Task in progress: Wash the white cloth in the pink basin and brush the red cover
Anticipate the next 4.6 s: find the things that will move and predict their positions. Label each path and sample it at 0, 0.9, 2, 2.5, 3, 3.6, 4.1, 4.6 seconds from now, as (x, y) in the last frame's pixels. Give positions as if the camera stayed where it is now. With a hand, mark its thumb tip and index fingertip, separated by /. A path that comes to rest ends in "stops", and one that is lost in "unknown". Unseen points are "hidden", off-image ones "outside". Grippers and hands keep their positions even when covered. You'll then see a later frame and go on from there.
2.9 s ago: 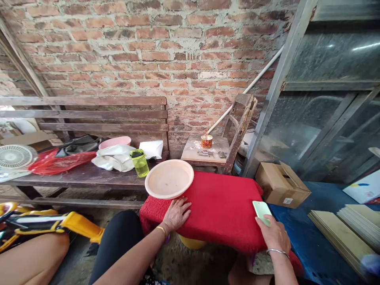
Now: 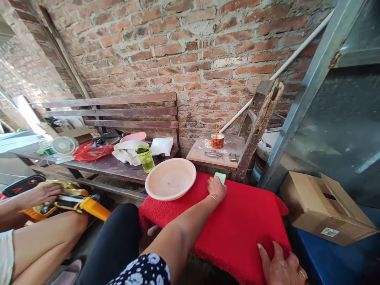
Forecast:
light green scrub brush: (220, 180) (220, 186) (270, 212) (207, 192) (269, 216) (198, 197) (230, 214) (224, 230)
left hand: (224, 186)/(218, 180) (225, 194)/(219, 187) (276, 224)/(263, 211) (212, 199)/(207, 192) (275, 228)/(262, 214) (202, 206)/(197, 197) (233, 228)/(226, 213) (225, 247)/(218, 226)
right hand: (262, 243)/(275, 242) (262, 246)/(271, 243) (266, 248)/(272, 246) (265, 244)/(272, 244) (263, 244)/(270, 245) (277, 245)/(292, 250) stops

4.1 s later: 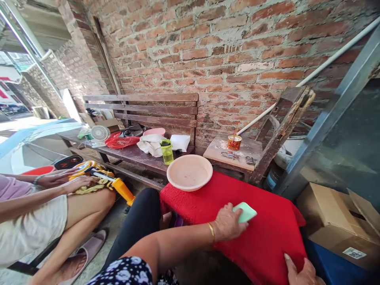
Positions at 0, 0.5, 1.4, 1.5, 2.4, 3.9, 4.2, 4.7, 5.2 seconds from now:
light green scrub brush: (244, 212) (237, 226) (221, 205) (205, 196) (246, 221) (263, 229) (226, 190) (234, 192) (268, 225)
left hand: (247, 225)/(239, 211) (237, 241)/(231, 222) (222, 219)/(217, 205) (209, 205)/(205, 195) (247, 237)/(240, 217) (264, 241)/(254, 222) (232, 199)/(225, 192) (237, 201)/(230, 193) (269, 238)/(258, 219)

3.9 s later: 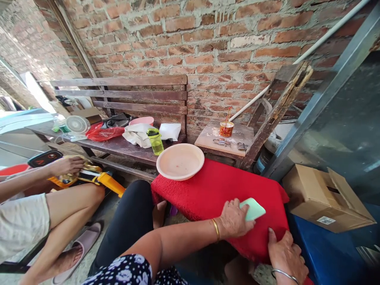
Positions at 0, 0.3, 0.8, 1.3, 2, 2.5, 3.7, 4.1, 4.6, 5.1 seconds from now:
light green scrub brush: (252, 210) (218, 177) (225, 178) (256, 206) (241, 206) (242, 217) (215, 206) (253, 214) (281, 226) (280, 226)
left hand: (253, 221)/(244, 205) (223, 185)/(217, 179) (229, 187)/(222, 179) (257, 218)/(248, 202) (240, 218)/(234, 201) (241, 231)/(235, 211) (198, 202)/(203, 191) stops
right hand: (275, 226)/(288, 234) (275, 226)/(287, 233) (275, 226)/(286, 233) (274, 226)/(287, 234) (275, 226)/(288, 234) (275, 225)/(289, 234) (215, 213)/(217, 204) (245, 217)/(252, 213) (267, 222)/(279, 223) (270, 226)/(279, 225)

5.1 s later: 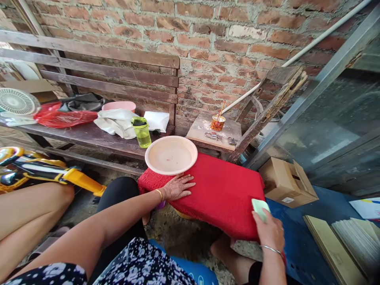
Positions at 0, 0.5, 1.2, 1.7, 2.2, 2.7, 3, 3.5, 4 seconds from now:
light green scrub brush: (261, 210) (203, 187) (214, 184) (204, 178) (243, 186) (249, 186) (209, 172) (249, 180) (248, 177)
right hand: (253, 210)/(260, 209) (204, 193)/(207, 185) (213, 188)/(216, 183) (204, 182)/(207, 178) (235, 188)/(242, 186) (241, 188)/(246, 186) (208, 176)/(211, 172) (241, 182)/(246, 181) (241, 179)/(246, 179)

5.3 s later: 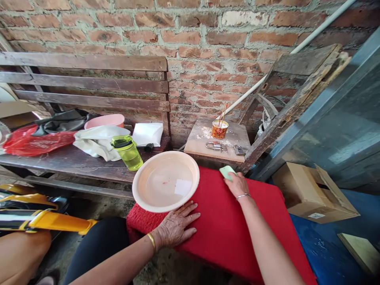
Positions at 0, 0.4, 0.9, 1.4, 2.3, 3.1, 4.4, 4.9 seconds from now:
light green scrub brush: (228, 173) (274, 188) (261, 190) (251, 199) (306, 225) (235, 236) (213, 239) (219, 235)
left hand: (193, 230)/(199, 216) (192, 228)/(198, 215) (192, 227)/(199, 214) (191, 225)/(198, 213) (192, 226)/(198, 213) (196, 227)/(200, 214) (181, 227)/(184, 229) (164, 225)/(163, 224)
right hand: (226, 179)/(227, 175) (266, 191)/(272, 189) (258, 197)/(262, 192) (251, 206)/(252, 199) (294, 227)/(298, 224) (230, 250)/(231, 238) (201, 249)/(212, 239) (207, 239)/(220, 232)

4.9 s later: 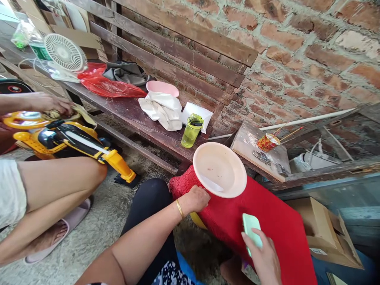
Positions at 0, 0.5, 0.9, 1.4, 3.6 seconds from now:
light green scrub brush: (252, 232) (250, 219) (238, 207) (237, 213) (264, 208)
left hand: (207, 204)/(203, 202) (208, 203)/(206, 200) (208, 201)/(207, 199) (227, 214)/(231, 206) (211, 184)/(213, 173)
right hand: (245, 231)/(249, 229) (243, 215)/(249, 217) (231, 206)/(237, 208) (234, 220)/(235, 210) (256, 209)/(260, 206)

